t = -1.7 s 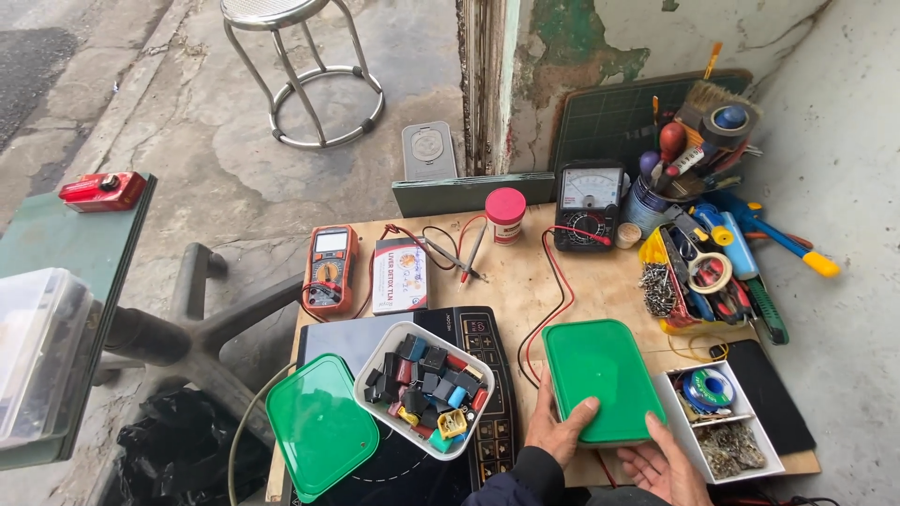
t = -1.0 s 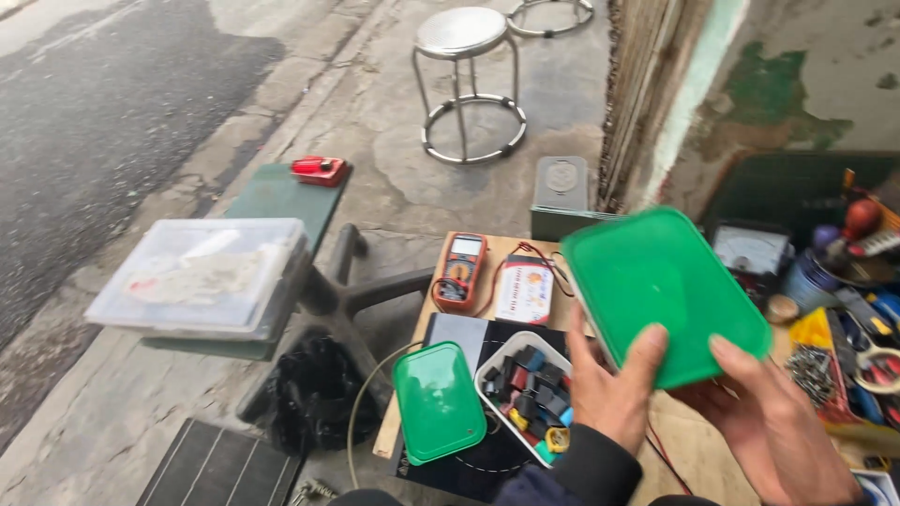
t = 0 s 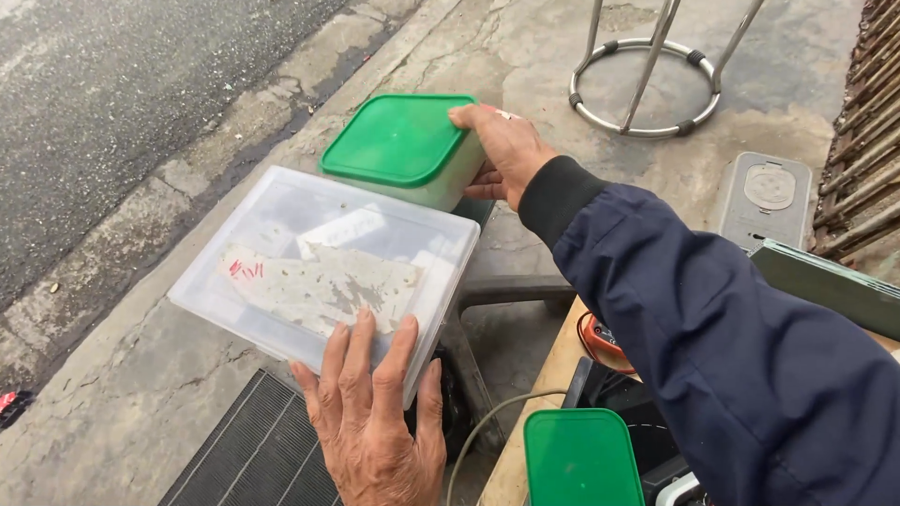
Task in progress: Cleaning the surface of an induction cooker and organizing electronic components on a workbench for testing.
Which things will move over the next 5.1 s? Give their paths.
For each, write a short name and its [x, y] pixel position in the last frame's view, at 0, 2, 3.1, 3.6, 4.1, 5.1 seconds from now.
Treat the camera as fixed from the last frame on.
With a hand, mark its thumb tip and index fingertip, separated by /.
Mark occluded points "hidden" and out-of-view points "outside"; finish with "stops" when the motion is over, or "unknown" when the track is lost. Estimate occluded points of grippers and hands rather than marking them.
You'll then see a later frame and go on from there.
closed plastic box with green lid: [404, 148] [417, 162] stops
white tub of electronic components: [682, 493] [682, 493] [682, 493] outside outside outside
green plastic lid: [581, 458] [581, 458] [581, 458] [581, 458] [575, 494] outside
left hand: [434, 365]/[410, 325] outside outside outside [550, 454]/[522, 429] outside/[659, 496]

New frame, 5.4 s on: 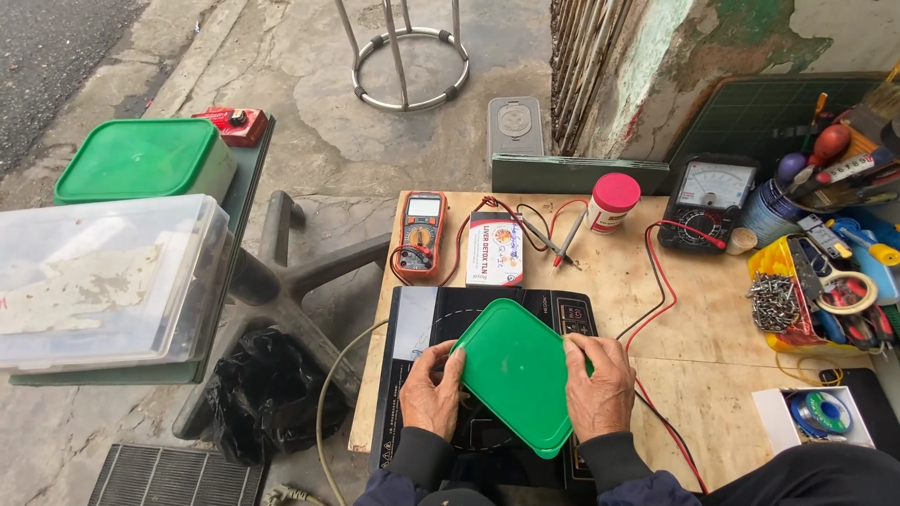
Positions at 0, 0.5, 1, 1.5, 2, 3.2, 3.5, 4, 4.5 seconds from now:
white tub of electronic components: [517, 381] [522, 381] [524, 372] [530, 381] [528, 384] [541, 419] [512, 402] [490, 402] [479, 424]
green plastic lid: [517, 375] [521, 374] [529, 355] [533, 374] [530, 375] [540, 416] [507, 399] [482, 400] [468, 426]
left hand: [459, 355]/[460, 347] [455, 354]/[457, 344] [484, 329]/[479, 291] [487, 332]/[483, 306] [484, 333]/[487, 315] [486, 378]/[479, 358] [490, 415]/[470, 378] [486, 443]/[458, 385] [402, 413]/[415, 401]
right hand: [568, 348]/[567, 338] [575, 342]/[573, 338] [535, 418]/[504, 392] [585, 391]/[608, 384] [577, 393]/[572, 379] [588, 364]/[587, 385] [569, 356]/[558, 377] [546, 355]/[533, 374] [521, 367]/[521, 389]

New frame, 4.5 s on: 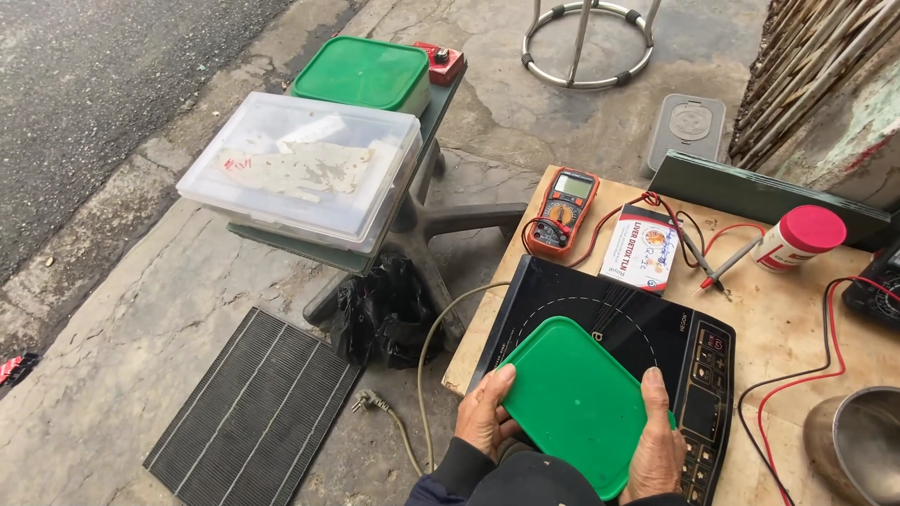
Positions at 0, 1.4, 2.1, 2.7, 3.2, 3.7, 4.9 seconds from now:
white tub of electronic components: [579, 409] [551, 393] [554, 394] [554, 397] [552, 398] [575, 414] [588, 367]
green plastic lid: [579, 405] [551, 389] [554, 388] [554, 392] [551, 394] [574, 409] [588, 361]
left hand: [510, 369]/[517, 365] [486, 352]/[480, 359] [507, 372]/[488, 364] [477, 363]/[480, 361] [477, 368]/[480, 362] [502, 361]/[514, 356] [572, 410]/[516, 332]
right hand: [650, 370]/[632, 394] [586, 389]/[582, 380] [599, 380]/[587, 378] [627, 377]/[593, 380] [626, 378]/[592, 381] [630, 346]/[603, 370] [614, 396]/[616, 378]

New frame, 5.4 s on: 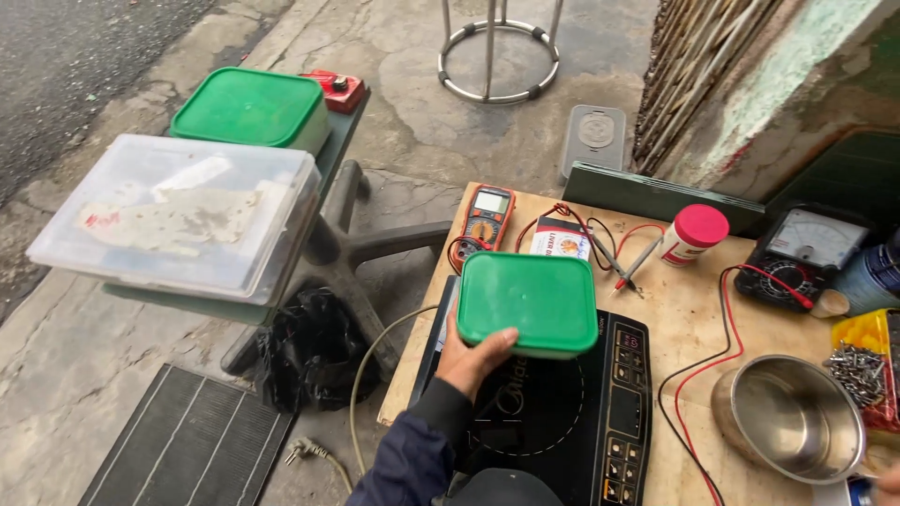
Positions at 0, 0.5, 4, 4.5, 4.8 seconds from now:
white tub of electronic components: [527, 309] [556, 272] [745, 399] stops
green plastic lid: [527, 299] [557, 264] [754, 394] stops
left hand: [512, 333]/[469, 293] [545, 286]/[500, 253] [549, 317]/[554, 268] [531, 305]/[535, 258] [455, 320]/[446, 281]

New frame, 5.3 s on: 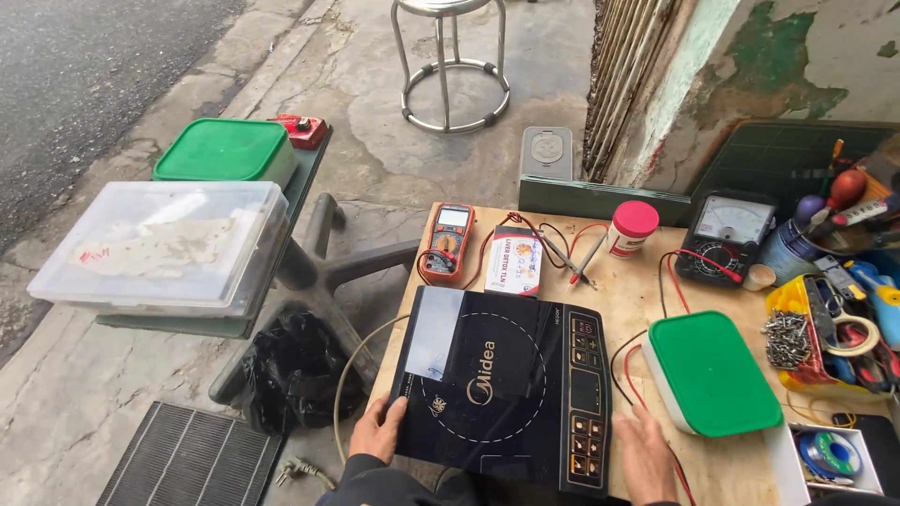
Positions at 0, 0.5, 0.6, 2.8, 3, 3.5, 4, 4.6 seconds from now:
black Midea induction cooker: [502, 385] [502, 386] [503, 387] [522, 381] stops
beige power cord with plug: [295, 469] [295, 469] [295, 469] [285, 470] [297, 466] [297, 472] [338, 478] [395, 488]
left hand: [402, 401]/[394, 393] [410, 400]/[400, 388] [411, 400]/[402, 388] outside outside outside outside outside
right hand: [619, 417]/[634, 407] [615, 427]/[614, 428] [618, 427]/[617, 429] unknown

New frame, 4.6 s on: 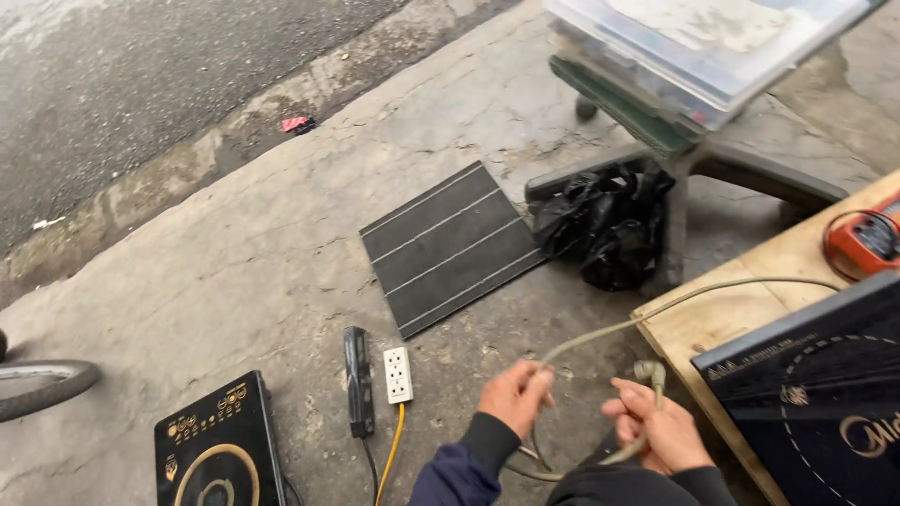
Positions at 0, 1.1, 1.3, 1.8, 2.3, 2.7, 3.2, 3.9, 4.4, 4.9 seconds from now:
beige power cord with plug: [648, 374] [632, 302] [586, 307] [552, 337] [547, 338] [558, 346] [568, 352] [577, 356] hidden hidden
white power strip: [398, 374] [561, 327] [527, 324] [505, 332] [500, 330] [515, 329] [525, 327] [547, 324] [543, 333] hidden
left hand: [548, 377]/[554, 379] [585, 337]/[580, 323] [538, 322]/[542, 305] [535, 341]/[538, 322] [469, 319]/[511, 315] [498, 317]/[540, 314] [504, 311]/[548, 312] [526, 303]/[554, 315] unknown
right hand: [629, 390]/[619, 380] [656, 329]/[640, 357] [606, 330]/[597, 354] [544, 354]/[548, 309] [541, 350]/[537, 329] [549, 355]/[550, 330] [559, 358]/[563, 327] [567, 363]/[570, 338] [646, 384]/[644, 365] outside

